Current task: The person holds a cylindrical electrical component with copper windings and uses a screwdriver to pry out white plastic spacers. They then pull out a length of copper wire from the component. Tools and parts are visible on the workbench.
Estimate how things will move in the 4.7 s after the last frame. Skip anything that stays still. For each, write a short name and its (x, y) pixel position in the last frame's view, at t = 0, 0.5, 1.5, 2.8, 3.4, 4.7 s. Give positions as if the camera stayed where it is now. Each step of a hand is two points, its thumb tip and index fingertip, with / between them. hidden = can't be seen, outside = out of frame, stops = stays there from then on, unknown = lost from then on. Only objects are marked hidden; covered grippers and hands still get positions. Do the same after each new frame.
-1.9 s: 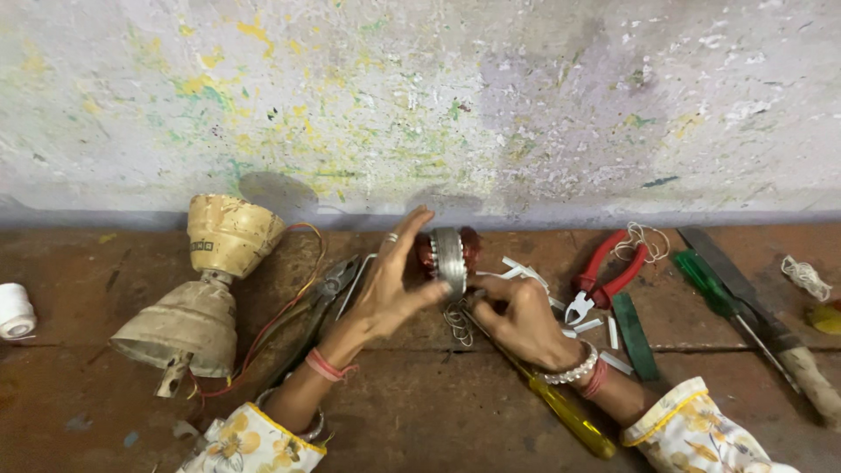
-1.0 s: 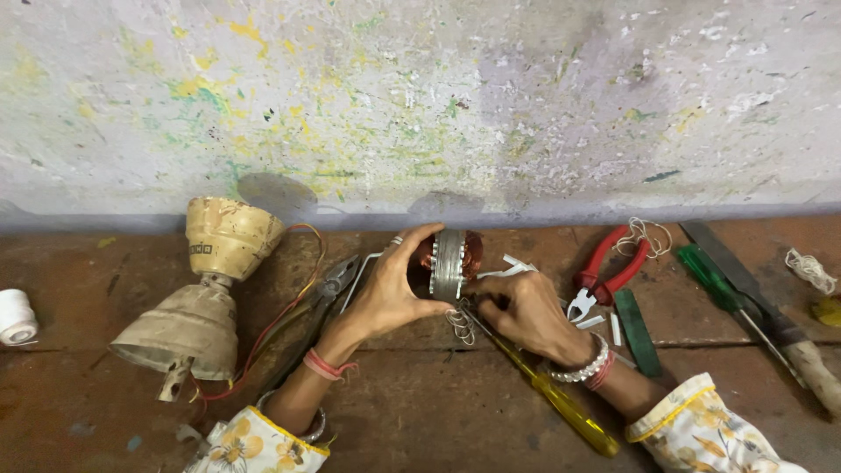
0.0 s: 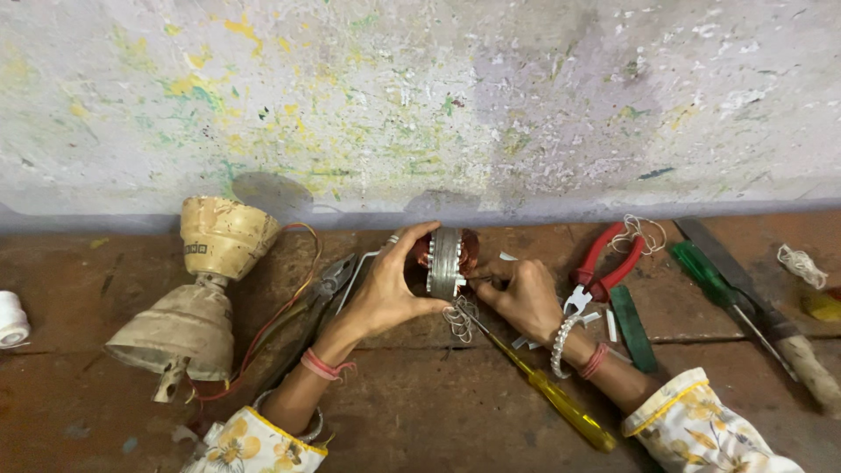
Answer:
right hand: (481, 283)/(481, 273) (478, 286)/(477, 281) (484, 275)/(481, 276) (509, 284)/(507, 280) (475, 282)/(479, 273) (527, 261)/(519, 252)

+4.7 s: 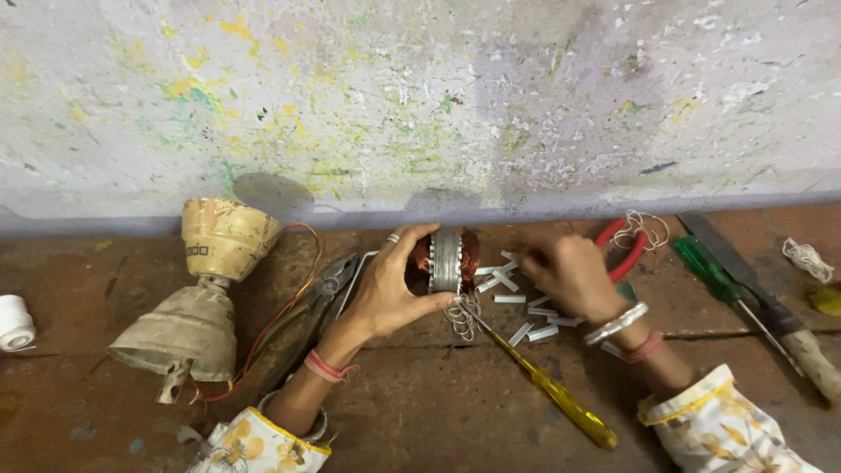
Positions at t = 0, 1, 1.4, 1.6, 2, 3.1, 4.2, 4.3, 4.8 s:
yellow-handled screwdriver: (543, 382) (543, 382) (543, 382) (543, 382) (549, 377) (567, 343) (539, 364) stops
small tangle of white string: (463, 318) (463, 318) (463, 318) (463, 318) (463, 318) (441, 322) (432, 323) (415, 333) hidden
left hand: (454, 302)/(437, 224) (453, 299)/(432, 223) (452, 298)/(432, 222) (455, 300)/(431, 218) (458, 316)/(466, 275) (418, 318)/(409, 311) (411, 330)/(411, 320) (402, 341)/(403, 336) (394, 432)/(386, 384)
right hand: (526, 258)/(518, 249) (504, 297)/(497, 289) (487, 302)/(473, 295) (490, 302)/(482, 292) (494, 342)/(499, 320) (525, 299)/(519, 283) (510, 303)/(512, 294) (512, 302)/(511, 291) (516, 281)/(513, 276)

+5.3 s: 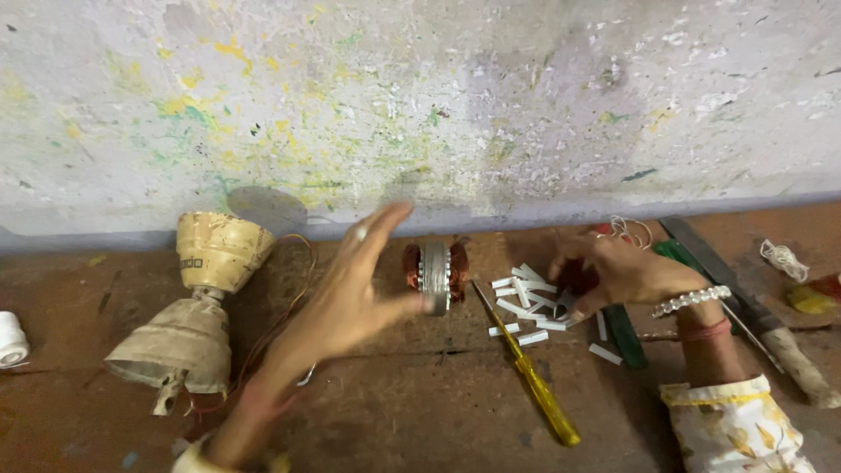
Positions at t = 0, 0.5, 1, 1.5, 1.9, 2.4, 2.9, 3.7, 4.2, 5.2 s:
yellow-handled screwdriver: (526, 369) (526, 369) (526, 369) (526, 369) (526, 369) (508, 388) (531, 383) stops
red-handled cutting pliers: (601, 240) (583, 267) (640, 286) (617, 253) (651, 280) stops
loose loop of white string: (629, 233) (632, 231) (637, 239) (643, 246) stops
pile of white plastic spacers: (528, 302) (528, 302) (528, 302) (528, 302) (502, 315) (503, 333) (549, 317) (565, 334) (564, 321) (589, 319)
flat dark green strip: (624, 338) (624, 338) (624, 338) (624, 342) (621, 319) stops
left hand: (431, 306)/(404, 210) (443, 257)/(448, 248) (437, 258)/(445, 249) (439, 258)/(446, 250) (437, 257)/(445, 249) (435, 258)/(443, 250) (437, 257)/(445, 249) (437, 259)/(445, 250) (435, 258)/(444, 249) (435, 269)/(422, 235)
right hand: (572, 311)/(554, 280) (583, 292)/(567, 251) (602, 268)/(623, 253) (609, 309)/(607, 286) (506, 325)/(486, 272) (510, 339)/(500, 329) (537, 326)/(544, 266) (560, 358)/(550, 294) (547, 332)/(549, 295) (471, 283)/(474, 278)

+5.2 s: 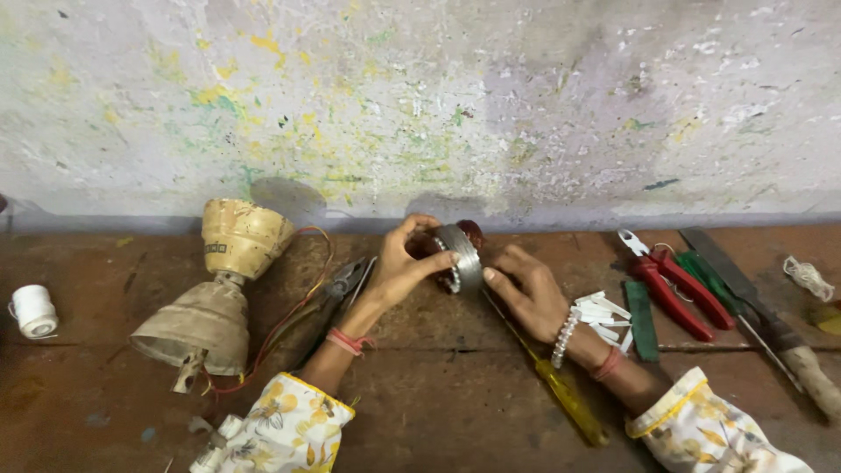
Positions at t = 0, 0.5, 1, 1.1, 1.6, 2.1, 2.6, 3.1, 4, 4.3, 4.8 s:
cylindrical stator with copper windings: (455, 256) (457, 257) (451, 263) (451, 263) (452, 266) (449, 265) (448, 279) (443, 286) (457, 265) (457, 260) (460, 258)
left hand: (455, 260)/(443, 226) (470, 266)/(450, 221) (456, 258)/(446, 238) (457, 259)/(449, 238) (457, 258)/(453, 249) (445, 260)/(443, 240) (446, 259)/(444, 238) (447, 268)/(450, 239) (457, 258)/(433, 226) (453, 253)/(445, 249) (448, 248)/(434, 235)
right hand: (489, 275)/(493, 271) (496, 289)/(513, 282) (515, 259)/(521, 249) (509, 269)/(508, 263) (495, 286)/(492, 273) (518, 267)/(524, 246) (490, 307)/(483, 293) (494, 296)/(485, 289) (510, 257)/(513, 240) (487, 264)/(491, 248) (491, 264)/(497, 250)

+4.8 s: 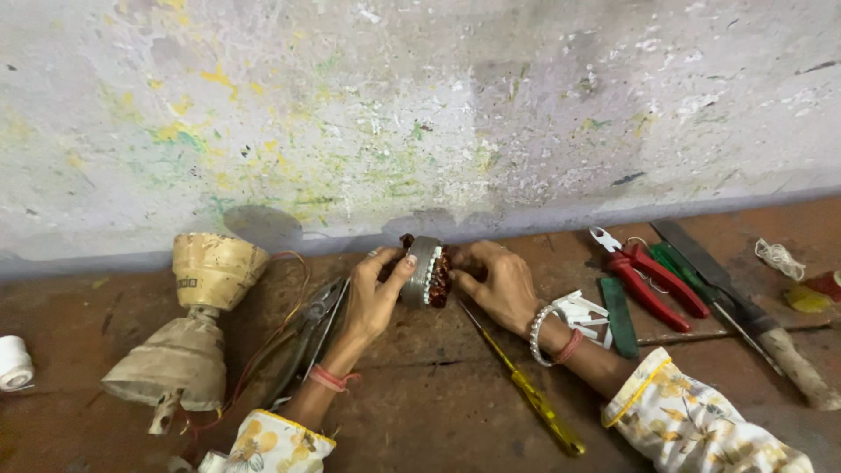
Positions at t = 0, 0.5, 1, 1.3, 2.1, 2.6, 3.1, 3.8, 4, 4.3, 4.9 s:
left hand: (411, 263)/(400, 251) (428, 277)/(411, 260) (421, 277)/(412, 256) (421, 276)/(417, 263) (422, 278)/(421, 265) (421, 284)/(421, 266) (425, 287)/(415, 264) (423, 287)/(414, 260) (421, 288)/(414, 258) stops
right hand: (456, 275)/(461, 261) (459, 272)/(462, 264) (462, 280)/(460, 272) (451, 282)/(461, 272) (456, 276)/(454, 274) (449, 286)/(459, 275) (452, 284)/(458, 272) (452, 283)/(451, 277) (446, 298)/(444, 292) (481, 269)/(471, 260) (462, 284)/(458, 276)

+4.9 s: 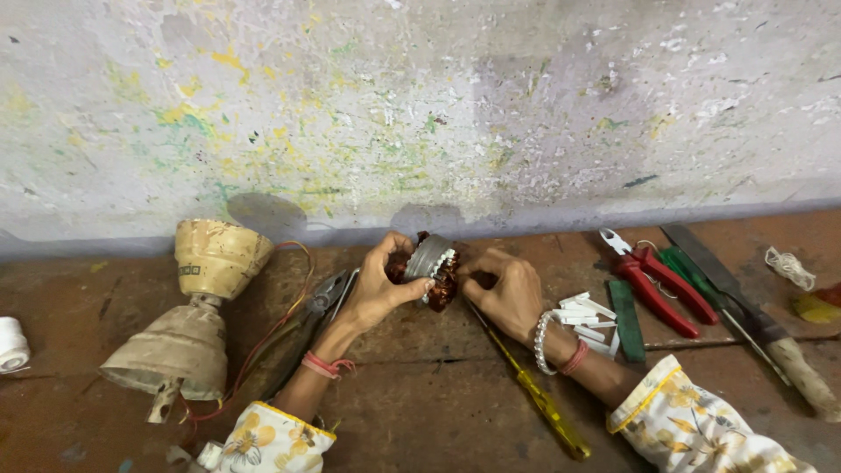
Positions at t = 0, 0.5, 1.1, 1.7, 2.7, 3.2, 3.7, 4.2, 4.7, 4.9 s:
left hand: (428, 287)/(417, 253) (419, 272)/(421, 250) (426, 280)/(421, 244) (426, 282)/(418, 246) (432, 268)/(418, 245) stops
right hand: (471, 280)/(466, 271) (464, 290)/(467, 279) (450, 293)/(449, 260) (456, 295)/(467, 290) (463, 281)/(477, 278) (450, 309)/(460, 308) (459, 284)/(468, 274) (460, 284)/(465, 276) (452, 283)/(466, 273) (453, 283)/(460, 272)

